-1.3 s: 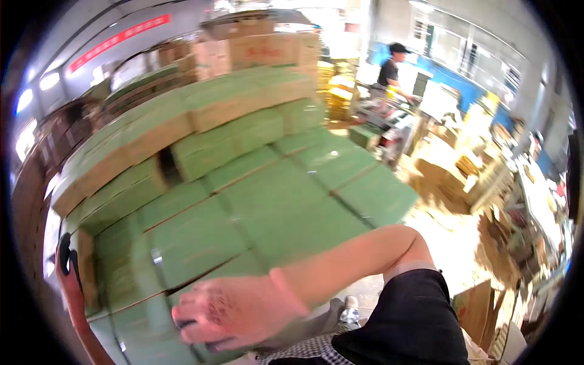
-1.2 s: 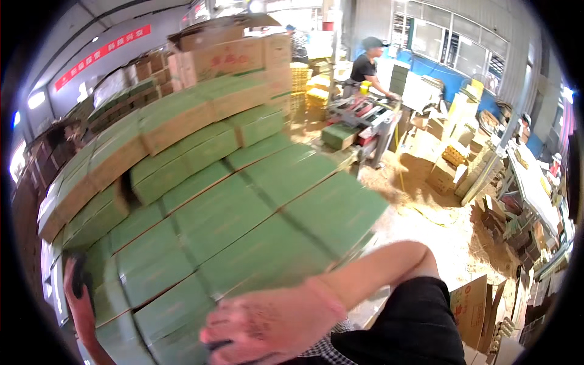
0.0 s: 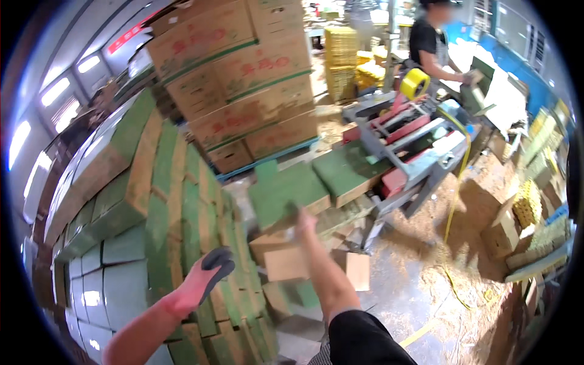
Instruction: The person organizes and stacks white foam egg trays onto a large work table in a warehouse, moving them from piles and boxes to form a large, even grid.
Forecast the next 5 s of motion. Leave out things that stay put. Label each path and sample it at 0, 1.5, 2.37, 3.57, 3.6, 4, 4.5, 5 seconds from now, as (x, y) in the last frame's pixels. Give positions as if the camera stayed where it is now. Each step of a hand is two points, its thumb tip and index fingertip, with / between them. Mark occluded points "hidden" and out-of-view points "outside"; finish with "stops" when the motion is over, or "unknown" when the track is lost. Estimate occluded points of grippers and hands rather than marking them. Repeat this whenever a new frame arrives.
green cardboard box: (287, 195) (69, 307) (57, 289) stops
green cardboard box: (351, 171) (57, 305) (55, 303) (57, 292) stops
green cardboard box: hidden hidden (231, 254) (215, 263) (194, 281) (85, 322) (77, 286) (71, 298)
green cardboard box: hidden hidden hidden (343, 167) (338, 171) (196, 241) (82, 294) (84, 289)
right hand: (295, 204)/(298, 212) (60, 303)/(67, 302) (189, 260)/(197, 247) (348, 175)/(340, 176) (348, 176)/(340, 177) (251, 271)/(237, 272) (91, 304)/(98, 298) (342, 192)/(338, 196)

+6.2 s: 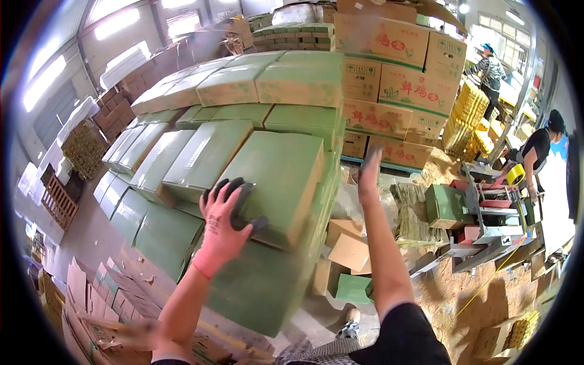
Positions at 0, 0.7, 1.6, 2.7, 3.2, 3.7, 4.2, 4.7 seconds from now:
green cardboard box: (272, 182) (236, 173) stops
green cardboard box: (447, 205) (447, 205) (421, 202) (61, 236) (85, 194) (87, 187) (107, 188) (93, 185)
green cardboard box: hidden hidden hidden hidden (107, 210) (107, 192) (127, 197) (114, 196)
left hand: (252, 226)/(244, 189) (232, 219)/(223, 188) (394, 209)/(398, 212) (65, 241)/(70, 230) (82, 198)/(95, 193) (88, 196)/(98, 199) (102, 198)/(109, 196) (89, 205)/(93, 201)
right hand: (360, 158)/(364, 148) (351, 211)/(358, 202) (414, 220)/(404, 216) unknown

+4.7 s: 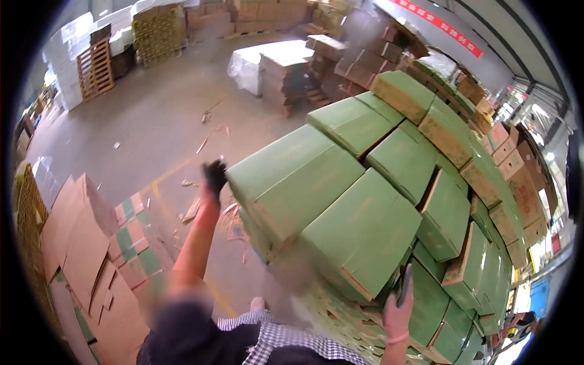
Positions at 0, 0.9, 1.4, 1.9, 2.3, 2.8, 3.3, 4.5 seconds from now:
green cardboard box: (360, 235) (364, 210) stops
green cardboard box: hidden hidden (483, 328) (483, 328) (483, 327) (457, 347) outside (489, 353)
green and brown cardboard box: (434, 328) (434, 328) (434, 328) (434, 328) (434, 328) (430, 325) (426, 321) (461, 319)
left hand: (214, 166)/(225, 161) (355, 291)/(342, 266) (450, 348)/(450, 333) outside outside (439, 358)/(438, 354) outside outside/(472, 354)
right hand: (381, 296)/(400, 271) (453, 345)/(469, 333) outside (475, 333)/(473, 331) (482, 327)/(480, 322) (454, 355)/(450, 351) (419, 331)/(428, 324) (458, 331)/(461, 328)

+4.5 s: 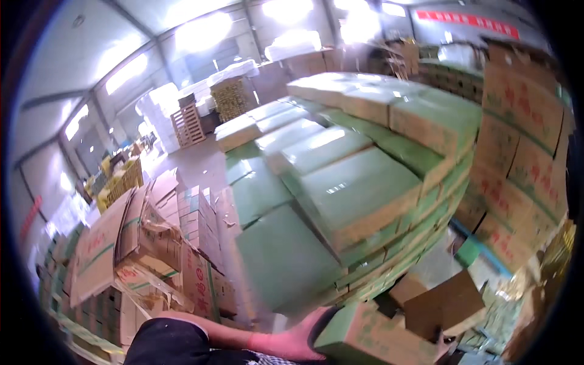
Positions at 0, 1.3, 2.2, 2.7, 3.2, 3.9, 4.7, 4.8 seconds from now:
green cardboard box: (374, 339) (240, 143) stops
green and brown cardboard box: (444, 308) (234, 158) hidden hidden hidden hidden (133, 176) (133, 176)
green cardboard box: (369, 344) (369, 344) (369, 344) (359, 340) (350, 347) (341, 361) (228, 183) (251, 186)
green and brown cardboard box: outside outside outside outside outside (387, 343) (277, 274) (257, 258)
left hand: (329, 352)/(335, 310) (222, 175)/(229, 171) (299, 351)/(301, 352) (341, 341)/(340, 338) (328, 342)/(327, 340) outside/(316, 344) (206, 191)/(229, 191) (224, 189)/(247, 196)
right hand: (440, 331)/(456, 332) (252, 192)/(246, 170) (365, 364)/outside outside (389, 360)/outside (375, 358)/(400, 357) (288, 340)/(286, 328) (270, 310)/(265, 295)

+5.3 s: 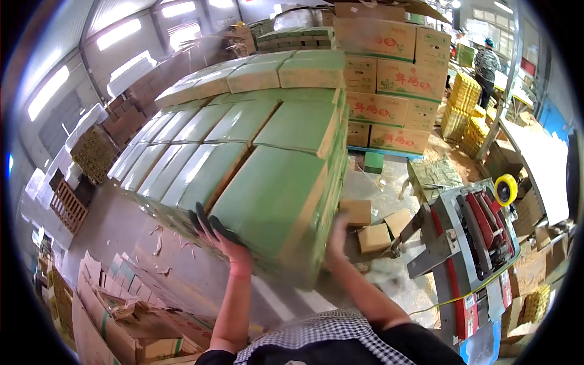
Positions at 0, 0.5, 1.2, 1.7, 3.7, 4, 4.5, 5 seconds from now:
left hand: (216, 225)/(200, 211) (242, 239)/(217, 213) (366, 173)/(367, 156) (416, 146)/(421, 140) (448, 110)/(446, 111) (440, 106)/(436, 108) (433, 82)/(431, 82) (442, 74)/(442, 74)
right hand: (325, 218)/(332, 210) (296, 196)/(316, 178) (437, 183)/(444, 177) (446, 191)/(461, 189) (465, 83)/(465, 80) (466, 77)/(468, 76) (468, 85)/(470, 85) (468, 86)/(469, 85)

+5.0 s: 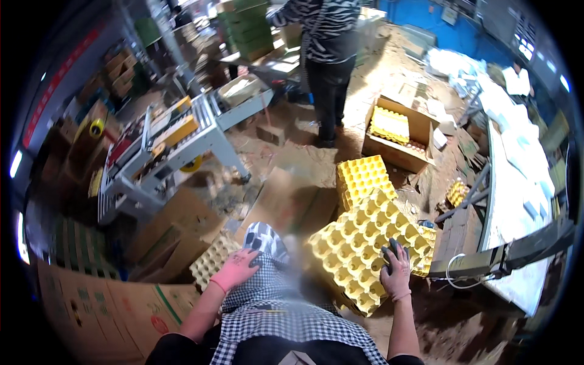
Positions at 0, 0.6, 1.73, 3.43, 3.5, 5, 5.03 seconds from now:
white foam egg tray: hidden hidden (489, 87) (522, 127) (522, 126) hidden hidden
left hand: (259, 268)/(256, 254) (241, 185)/(244, 182) (332, 93)/(336, 94) (452, 128)/(449, 129) (455, 127)/(451, 128) (486, 90)/(482, 87) (488, 94)/(485, 91)
right hand: (388, 268)/(385, 250) (374, 207)/(384, 197) (371, 106)/(374, 109) (506, 172)/(513, 171) (506, 171)/(510, 173) (492, 103)/(494, 103) (493, 106)/(495, 105)

